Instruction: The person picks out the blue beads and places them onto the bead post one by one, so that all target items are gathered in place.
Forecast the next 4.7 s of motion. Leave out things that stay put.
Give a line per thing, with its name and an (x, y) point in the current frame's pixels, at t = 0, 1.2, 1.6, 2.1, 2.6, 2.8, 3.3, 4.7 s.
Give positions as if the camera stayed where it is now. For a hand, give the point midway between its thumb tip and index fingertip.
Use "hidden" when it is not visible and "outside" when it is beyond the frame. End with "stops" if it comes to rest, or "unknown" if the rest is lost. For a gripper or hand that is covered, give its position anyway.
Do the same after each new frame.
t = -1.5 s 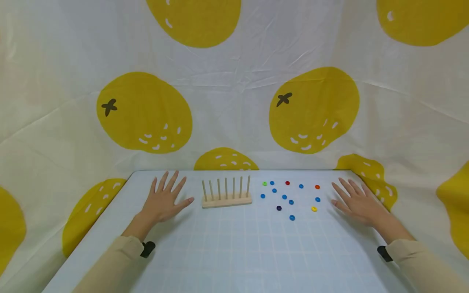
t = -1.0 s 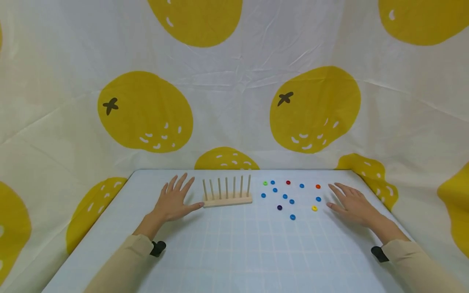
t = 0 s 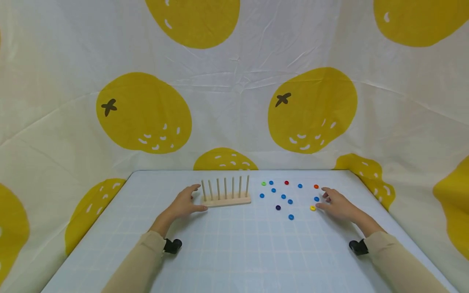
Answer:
blue bead: (317, 199) (314, 200) (314, 196) (304, 192) (292, 189) (287, 187) (277, 185) (237, 179)
right hand: (320, 199) (318, 203) (316, 200) (305, 195) (292, 191) (287, 189) (278, 188) (236, 182)

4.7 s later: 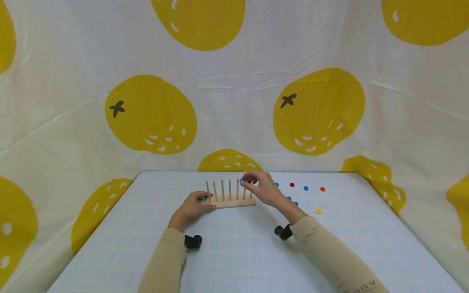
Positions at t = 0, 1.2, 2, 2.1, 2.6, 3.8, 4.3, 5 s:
blue bead: (242, 181) (209, 179) (208, 182) (208, 183) (208, 185) (210, 201) stops
right hand: (240, 184) (207, 181) (204, 185) (205, 186) (205, 187) (221, 180) (255, 176) (290, 179)

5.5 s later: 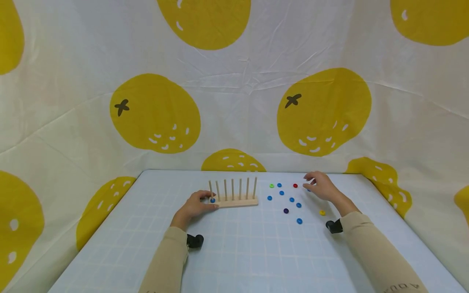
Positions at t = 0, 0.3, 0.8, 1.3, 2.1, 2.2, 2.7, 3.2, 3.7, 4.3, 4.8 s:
blue bead: (309, 190) (309, 190) (310, 190) (308, 191) (304, 193) (302, 191) (291, 188) (284, 187) (276, 186) (266, 186) (254, 184)
right hand: (304, 183) (308, 186) (309, 192) (309, 195) (305, 196) (303, 195) (292, 189) (284, 189) (274, 190) (265, 189) (252, 188)

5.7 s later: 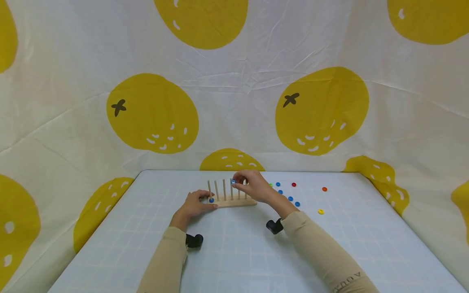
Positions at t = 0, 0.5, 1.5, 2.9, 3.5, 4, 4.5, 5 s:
blue bead: (233, 181) (222, 180) (209, 179) (209, 184) (211, 198) stops
right hand: (230, 186) (220, 183) (207, 181) (206, 186) (207, 185) (210, 184) (216, 182) (231, 180)

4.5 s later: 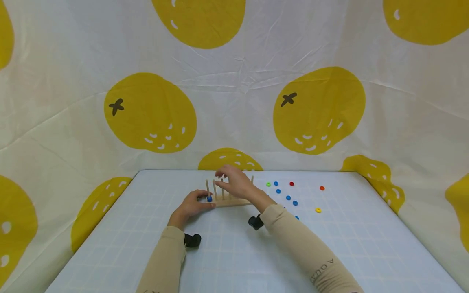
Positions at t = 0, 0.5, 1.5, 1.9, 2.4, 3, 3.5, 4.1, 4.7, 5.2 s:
blue bead: (295, 203) (295, 203) (295, 203) (295, 203) (295, 203) (295, 202) (295, 204) (288, 196) (278, 190) (266, 187)
right hand: (214, 181) (229, 180) (275, 186) (287, 192) (295, 200) (296, 206) (295, 207) (288, 199) (277, 193) (265, 191)

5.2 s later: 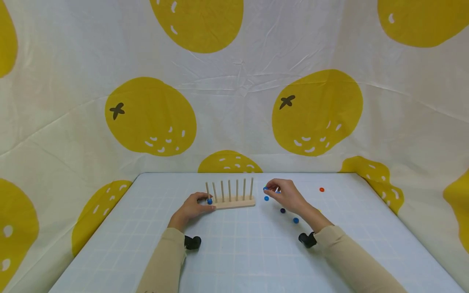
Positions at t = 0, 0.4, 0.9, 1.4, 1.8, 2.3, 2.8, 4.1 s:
blue bead: (265, 189) (257, 188) (247, 188) (236, 188) (226, 186) (214, 182) (207, 180) (208, 185)
right hand: (265, 193) (255, 192) (246, 191) (233, 191) (223, 190) (211, 186) (205, 183) (205, 188)

